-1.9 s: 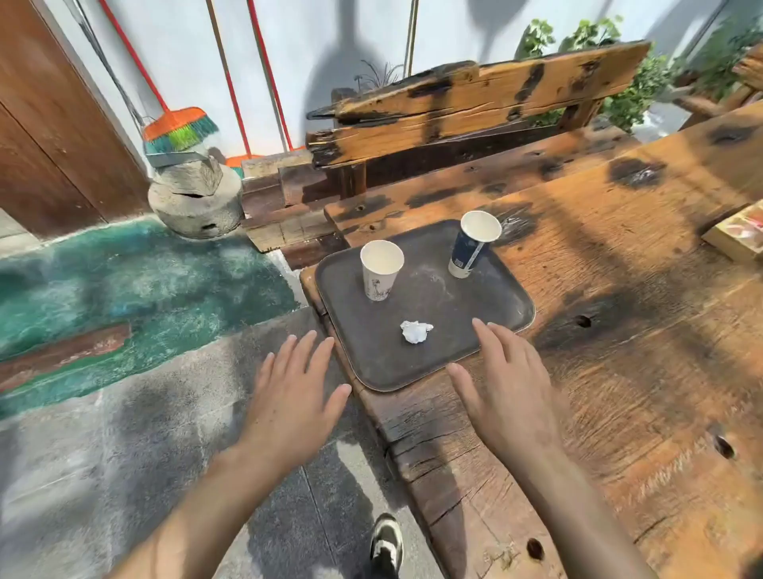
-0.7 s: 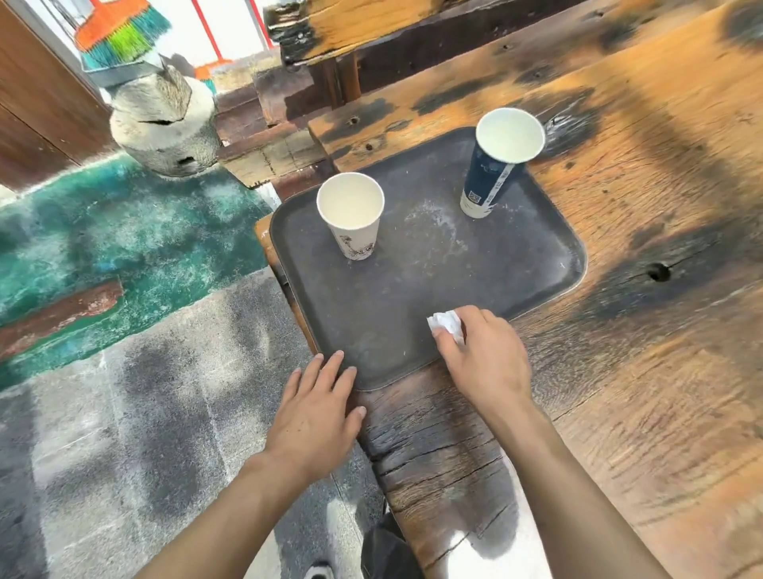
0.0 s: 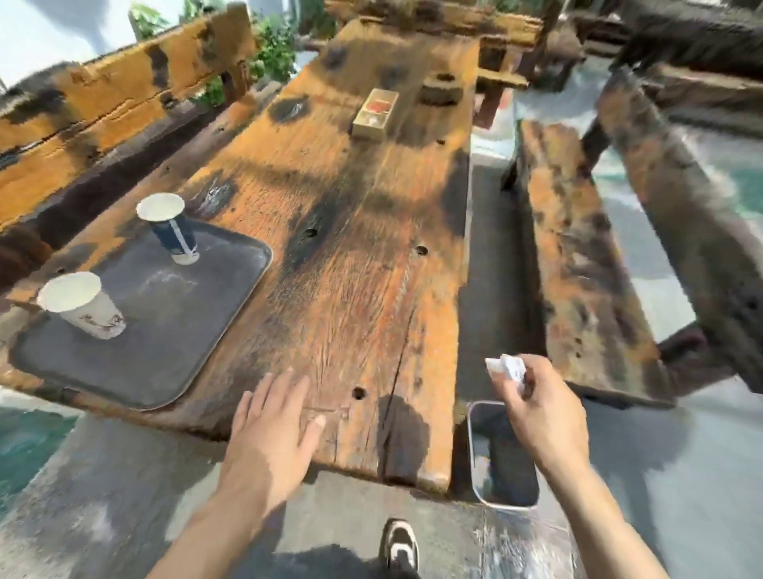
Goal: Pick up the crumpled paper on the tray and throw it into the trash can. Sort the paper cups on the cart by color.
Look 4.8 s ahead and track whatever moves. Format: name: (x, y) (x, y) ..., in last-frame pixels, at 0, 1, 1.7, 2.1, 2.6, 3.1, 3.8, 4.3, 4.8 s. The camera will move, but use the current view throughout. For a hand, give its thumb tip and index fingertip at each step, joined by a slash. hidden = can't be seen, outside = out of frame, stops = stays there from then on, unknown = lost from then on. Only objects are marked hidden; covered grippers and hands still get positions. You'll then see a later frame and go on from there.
crumpled white paper: (508, 369) (546, 405) hidden hidden hidden hidden hidden hidden hidden
left hand: (316, 408)/(303, 365) (457, 406)/(436, 388) outside unknown
right hand: (496, 366)/(510, 368) (578, 412)/(574, 404) (265, 519)/(269, 459) unknown

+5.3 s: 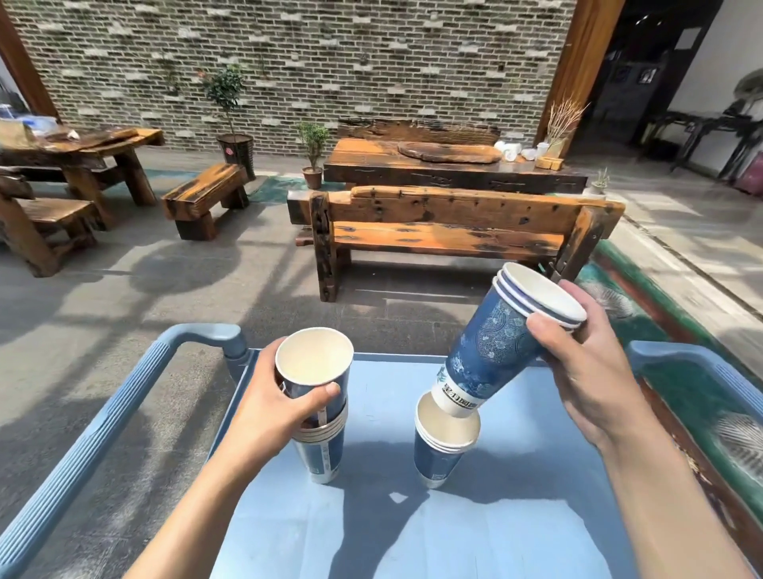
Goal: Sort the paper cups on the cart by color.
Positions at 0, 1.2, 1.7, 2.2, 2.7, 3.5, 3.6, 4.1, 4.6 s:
stack of blue paper cups: (505, 338) (475, 477) (595, 438) (554, 459) (563, 444) stops
blue paper cup: (315, 376) (497, 389) (640, 416) (571, 431) (568, 432) hidden hidden hidden hidden
blue paper cup: (440, 454) (440, 454) (440, 454) (440, 454) (441, 449) (451, 478) (451, 491) (460, 540) (510, 544)
white printed paper cup: (447, 420) (447, 420) (447, 420) (447, 420) (446, 417) (455, 387) (446, 396) (447, 430) (393, 372)
white printed paper cup: hidden hidden hidden hidden hidden (457, 395) (447, 404) (446, 447) (510, 437)
left hand: (338, 394)/(302, 340) (516, 432)/(473, 330) (275, 391)/(248, 367) (337, 452)/(287, 391) (335, 463)/(301, 407) (270, 421)/(239, 381) (281, 389)/(266, 358) (422, 410)/(424, 432) (337, 321)/(351, 337)
right hand: (514, 328)/(549, 281) (478, 460)/(494, 373) (593, 449)/(632, 396) (537, 465)/(593, 424) (414, 456)/(477, 388) (458, 420)/(450, 401) (449, 430)/(441, 411) (461, 474)/(433, 454) (539, 469)/(502, 433)

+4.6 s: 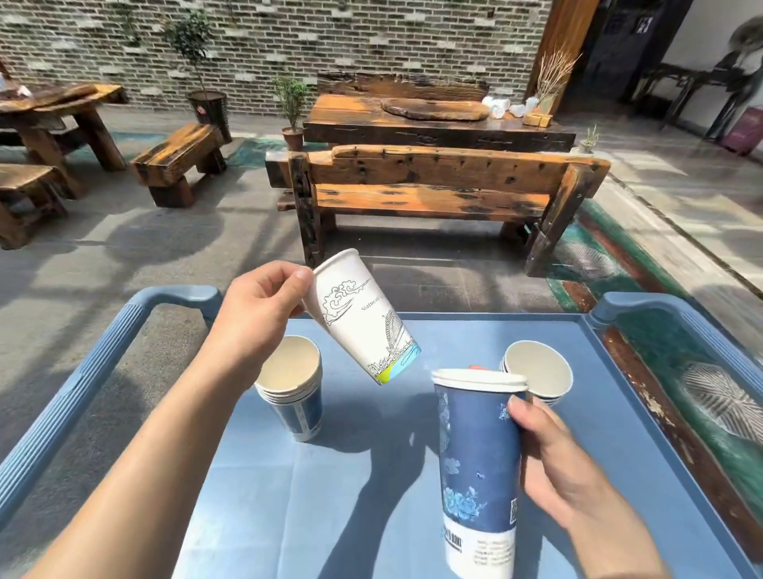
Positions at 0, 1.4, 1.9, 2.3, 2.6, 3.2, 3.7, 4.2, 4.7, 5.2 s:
stack of blue paper cups: (536, 376) (536, 376) (536, 376) (536, 376) (536, 376) (536, 376) (521, 389) (529, 395) stops
blue paper cup: (479, 475) (481, 461) (488, 475) (603, 440) (642, 392) (561, 342) (540, 367) hidden hidden hidden
white printed paper cup: (361, 316) (393, 424) stops
white printed paper cup: (479, 377) (473, 363) (447, 355) (407, 344) (393, 367) (396, 392) (394, 400) stops
pair of nested blue paper cups: (297, 411) (297, 411) (297, 411) (297, 411) (297, 411) (297, 411) (297, 411) (289, 399) (335, 454) (305, 484)
pair of nested white paper cups: (288, 367) (288, 367) (288, 367) (288, 367) (288, 367) (288, 367) (288, 367) (289, 328) (371, 346) (444, 336)
left hand: (306, 269)/(319, 284) (470, 351)/(477, 356) (420, 321)/(425, 337) (379, 303)/(385, 308) (391, 379)/(383, 384) (389, 426)/(389, 418) (295, 452)/(277, 425) (310, 372)/(286, 346) (371, 396)/(380, 361) (325, 443)/(342, 397)
right hand: (503, 403)/(472, 374) (483, 380)/(460, 365) (482, 407)/(461, 390) (644, 371)/(605, 344) (712, 342)/(669, 311) (544, 345)/(601, 306) (516, 384)/(568, 348) (550, 353)/(603, 298) (386, 370)/(381, 320) (498, 297)/(487, 276)

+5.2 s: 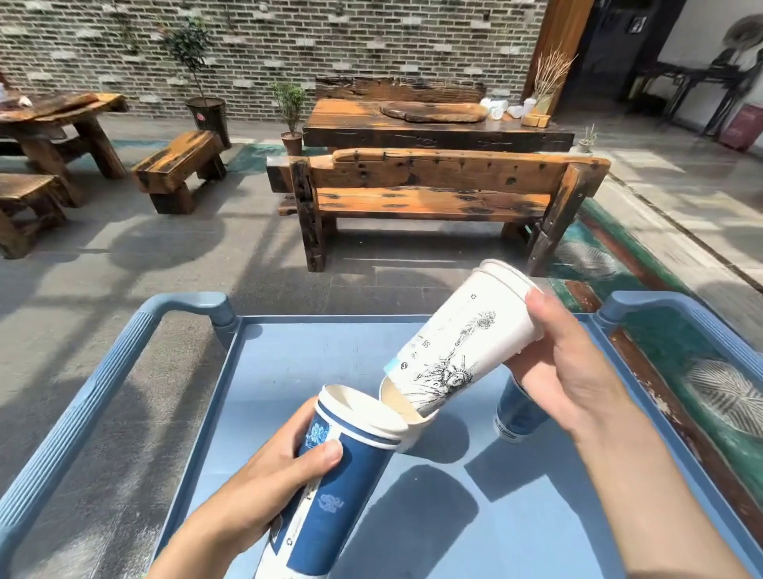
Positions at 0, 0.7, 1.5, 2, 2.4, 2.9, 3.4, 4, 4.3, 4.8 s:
pair of nested blue paper cups: (331, 489) (227, 521) (260, 529) (428, 518) (449, 549) (414, 550) (421, 530) (420, 519) (414, 516) (397, 504)
pair of nested white paper cups: (463, 338) (417, 374) (412, 381) stops
white printed paper cup: (362, 409) (259, 408) (292, 404) (434, 375) (466, 421) (456, 434) (481, 398) (460, 402) (452, 412) (436, 411)
left hand: (347, 448)/(359, 401) (247, 452)/(265, 407) (284, 449)/(298, 407) (428, 417)/(448, 407) (467, 469)/(464, 420) (455, 481)/(451, 422) (456, 508)/(454, 423) (469, 519)/(450, 425) (477, 494)/(435, 440) (457, 480)/(407, 433)
right hand: (515, 298)/(500, 278) (404, 374)/(443, 315) (423, 376)/(455, 321) (462, 401)/(449, 349) (475, 448)/(455, 366) (473, 461)/(448, 373) (497, 440)/(475, 354) (473, 442)/(456, 355) (459, 445)/(449, 356) (454, 439)/(460, 442)

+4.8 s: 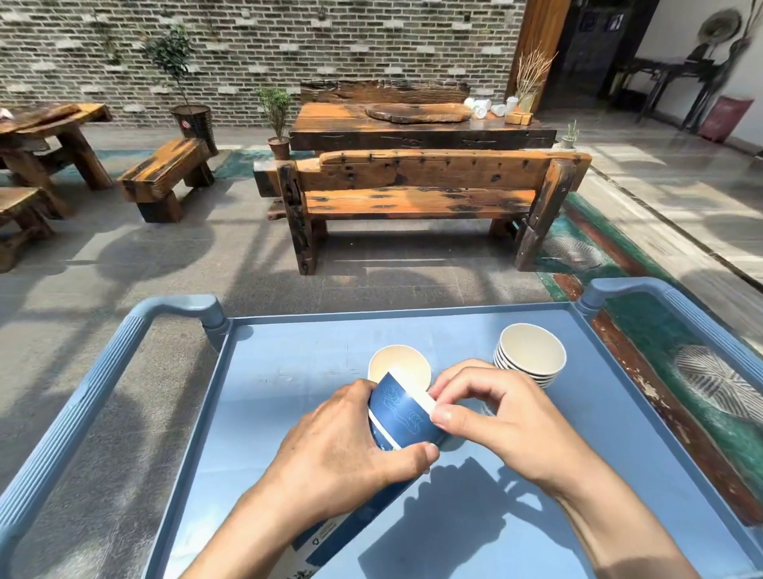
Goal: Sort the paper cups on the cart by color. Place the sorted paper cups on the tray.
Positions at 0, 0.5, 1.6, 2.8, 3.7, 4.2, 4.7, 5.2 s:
stack of blue paper cups: (528, 357) (528, 357) (528, 357) (524, 367) (513, 374) (558, 387) outside hidden
pair of nested blue paper cups: (376, 472) (350, 462) (338, 432) (532, 340) hidden hidden hidden hidden
white printed paper cup: (415, 392) (496, 325) (397, 383) (397, 380) (403, 363) (448, 332) (677, 434) hidden
left hand: (435, 453)/(389, 414) (397, 451)/(368, 395) (331, 376)/(326, 333) (422, 430)/(378, 367) (429, 403)/(397, 366) (465, 370)/(441, 342) (673, 497)/(669, 456) unknown
right hand: (431, 415)/(437, 418) (557, 290)/(556, 295) (381, 407)/(398, 320) (518, 366)/(559, 323) (493, 398)/(511, 360) (543, 392)/(549, 356) outside unknown

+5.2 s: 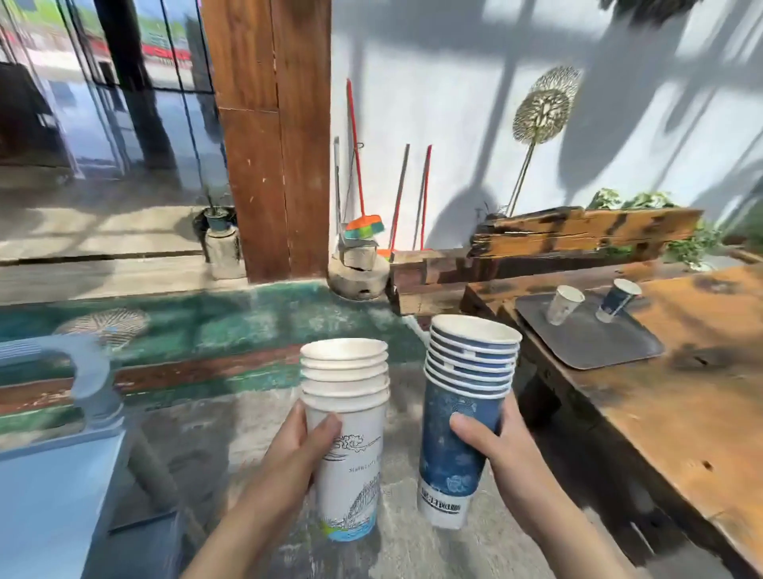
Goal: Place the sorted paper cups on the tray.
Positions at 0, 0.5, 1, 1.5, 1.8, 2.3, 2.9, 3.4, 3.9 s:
stack of blue paper cups: (463, 420) outside outside (725, 307) (714, 286) (699, 252) (640, 278) (633, 297) (615, 297)
white printed paper cup: (345, 370) (621, 343) (650, 306) (596, 248) (588, 242) (583, 248) (575, 287) (565, 301) (565, 303)
blue paper cup with white stripe: (616, 300) (616, 300) (616, 300) (616, 300) (616, 300) (616, 300) (616, 300) (614, 307) (602, 305)
left hand: (348, 432)/(345, 395) (679, 391)/(620, 361) (689, 328)/(651, 319) (616, 258)/(600, 255) (615, 251)/(589, 246) (609, 259)/(587, 242) (599, 294)/(572, 278) (594, 308)/(563, 299) (590, 310)/(562, 297)
right hand: (446, 425)/(463, 372) outside outside (707, 297)/(731, 288) (708, 278)/(722, 271) (690, 249)/(705, 246) (633, 280)/(648, 273) (619, 305)/(631, 295) (608, 301)/(614, 294)

